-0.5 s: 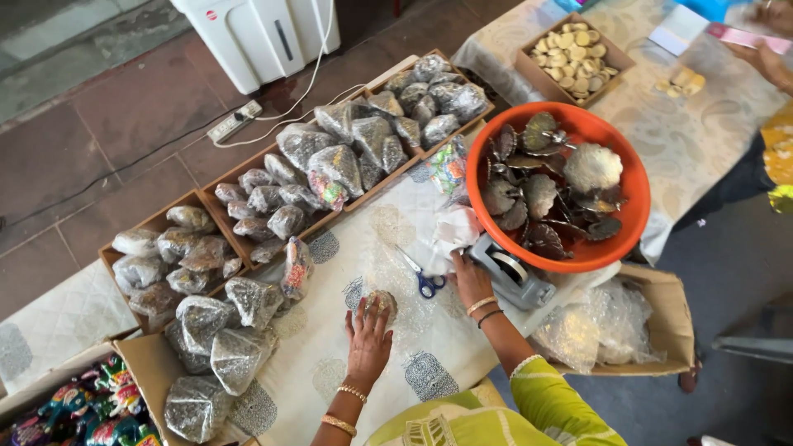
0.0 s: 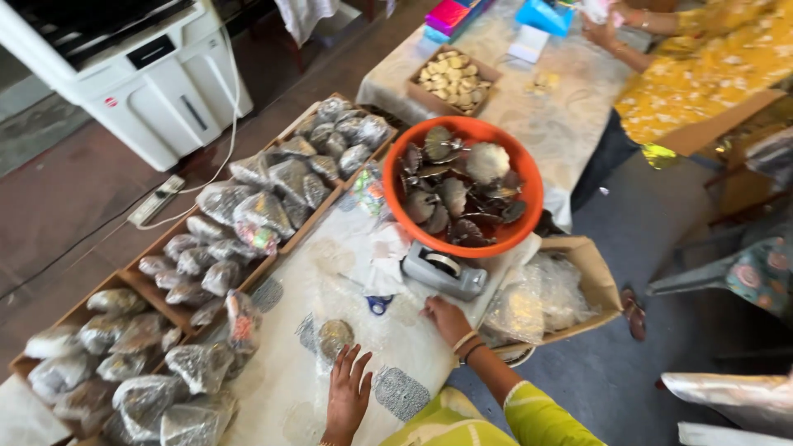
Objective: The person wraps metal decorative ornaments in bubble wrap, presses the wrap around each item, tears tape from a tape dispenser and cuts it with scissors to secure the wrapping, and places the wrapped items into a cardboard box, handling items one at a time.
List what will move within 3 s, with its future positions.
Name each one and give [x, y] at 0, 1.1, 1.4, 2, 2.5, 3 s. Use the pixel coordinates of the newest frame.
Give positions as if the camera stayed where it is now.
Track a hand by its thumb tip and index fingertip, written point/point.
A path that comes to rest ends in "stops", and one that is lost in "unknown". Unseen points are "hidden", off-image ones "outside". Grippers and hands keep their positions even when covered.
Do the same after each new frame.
left hand: [369, 372]/[370, 353] [418, 371]/[417, 359] [410, 362]/[408, 345] [356, 392]/[356, 384] [340, 382]/[338, 372] [345, 352]/[335, 329]
right hand: [423, 311]/[427, 310] [416, 365]/[411, 363] [504, 312]/[497, 308] [463, 335]/[463, 331] [486, 338]/[485, 335] [387, 328]/[380, 313]

